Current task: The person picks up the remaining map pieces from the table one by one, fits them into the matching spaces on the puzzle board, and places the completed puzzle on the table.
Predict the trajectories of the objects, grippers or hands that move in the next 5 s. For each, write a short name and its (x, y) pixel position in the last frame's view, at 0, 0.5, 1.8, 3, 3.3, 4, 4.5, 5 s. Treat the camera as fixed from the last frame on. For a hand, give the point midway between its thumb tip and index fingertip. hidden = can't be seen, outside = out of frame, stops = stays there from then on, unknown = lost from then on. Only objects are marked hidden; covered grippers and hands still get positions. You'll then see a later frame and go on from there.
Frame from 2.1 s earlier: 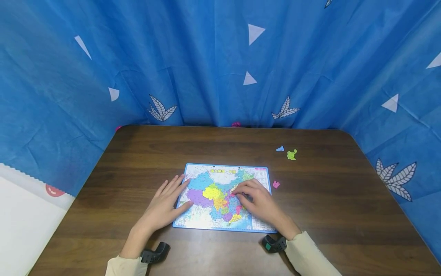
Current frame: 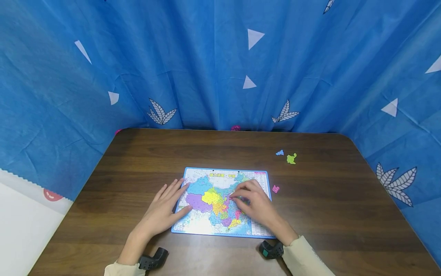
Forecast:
yellow map piece: (229, 199) (229, 200) (246, 191) (237, 193) stops
right hand: (231, 201) (232, 202) (248, 195) (238, 194) (238, 195) (234, 196) (250, 189) (271, 191)

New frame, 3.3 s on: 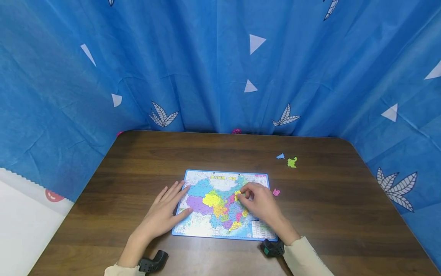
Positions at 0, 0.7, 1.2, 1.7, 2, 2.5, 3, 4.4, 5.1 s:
pink map piece: (276, 192) (276, 192) (277, 192) (277, 191) (277, 192) (274, 188) (268, 190) (249, 195) (248, 196)
right hand: (238, 197) (235, 198) (251, 192) (271, 194) (277, 195) (275, 189) (266, 188) (248, 195) (247, 197)

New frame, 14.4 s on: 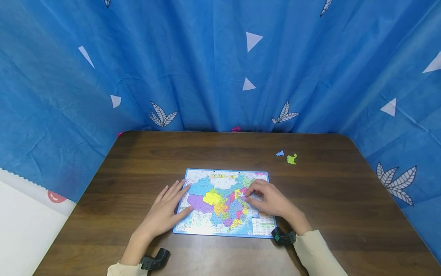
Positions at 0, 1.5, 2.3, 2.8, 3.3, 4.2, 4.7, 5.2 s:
right hand: (246, 201) (243, 202) (243, 202) (243, 197) (245, 193) (243, 192) (260, 174) (285, 164)

